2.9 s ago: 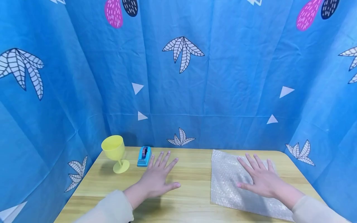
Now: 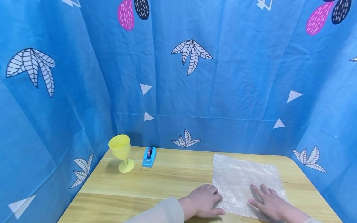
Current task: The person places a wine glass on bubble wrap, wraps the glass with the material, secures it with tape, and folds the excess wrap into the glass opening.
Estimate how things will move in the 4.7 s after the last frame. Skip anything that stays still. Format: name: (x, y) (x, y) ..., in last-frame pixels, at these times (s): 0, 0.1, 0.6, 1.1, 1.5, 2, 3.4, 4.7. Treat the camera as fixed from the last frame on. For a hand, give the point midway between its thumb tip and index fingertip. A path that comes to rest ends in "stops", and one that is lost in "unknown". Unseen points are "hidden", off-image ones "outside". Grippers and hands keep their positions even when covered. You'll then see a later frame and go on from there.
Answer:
clear bubble wrap sheet: (247, 185) (246, 185) (238, 186) (232, 186) (231, 187) (225, 187) (209, 184) (207, 185)
left hand: (222, 207) (221, 206) (214, 201) (211, 202) (212, 201) (207, 201) (189, 197) (185, 199)
right hand: (248, 193) (248, 193) (242, 194) (237, 195) (238, 198) (235, 200) (217, 196) (221, 199)

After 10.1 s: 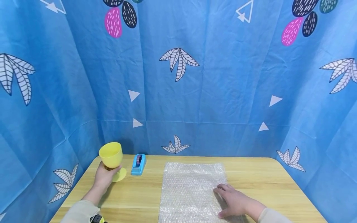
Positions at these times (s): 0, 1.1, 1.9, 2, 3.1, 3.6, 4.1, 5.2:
yellow plastic wine glass: (113, 161) (125, 162) (150, 167) (154, 169) (170, 176) (173, 180) stops
left hand: (112, 163) (124, 166) (149, 172) (152, 173) (170, 184) (172, 188) (172, 190) (172, 192)

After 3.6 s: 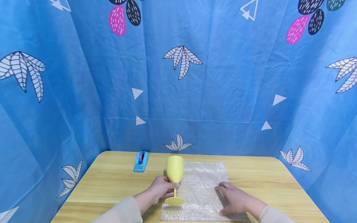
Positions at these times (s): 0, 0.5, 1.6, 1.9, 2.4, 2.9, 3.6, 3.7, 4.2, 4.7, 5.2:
left hand: (174, 185) (174, 187) (174, 188) (173, 189) (174, 188) (174, 188) (173, 186) (170, 182) (165, 174) (169, 175) (170, 173)
right hand: (216, 201) (216, 201) (212, 196) (204, 186) (189, 172) (180, 168) (177, 168) (176, 168) (177, 168) (178, 169) (182, 169)

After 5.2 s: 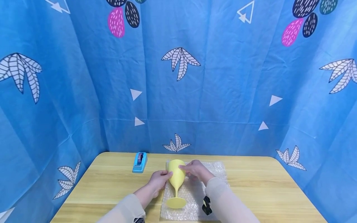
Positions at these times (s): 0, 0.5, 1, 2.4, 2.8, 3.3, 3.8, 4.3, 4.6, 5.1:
clear bubble wrap sheet: (195, 191) (194, 191) (191, 191) (190, 190) stops
left hand: (168, 173) (169, 171) (167, 171) (166, 168) (167, 167) (168, 167) (171, 166) (172, 167) stops

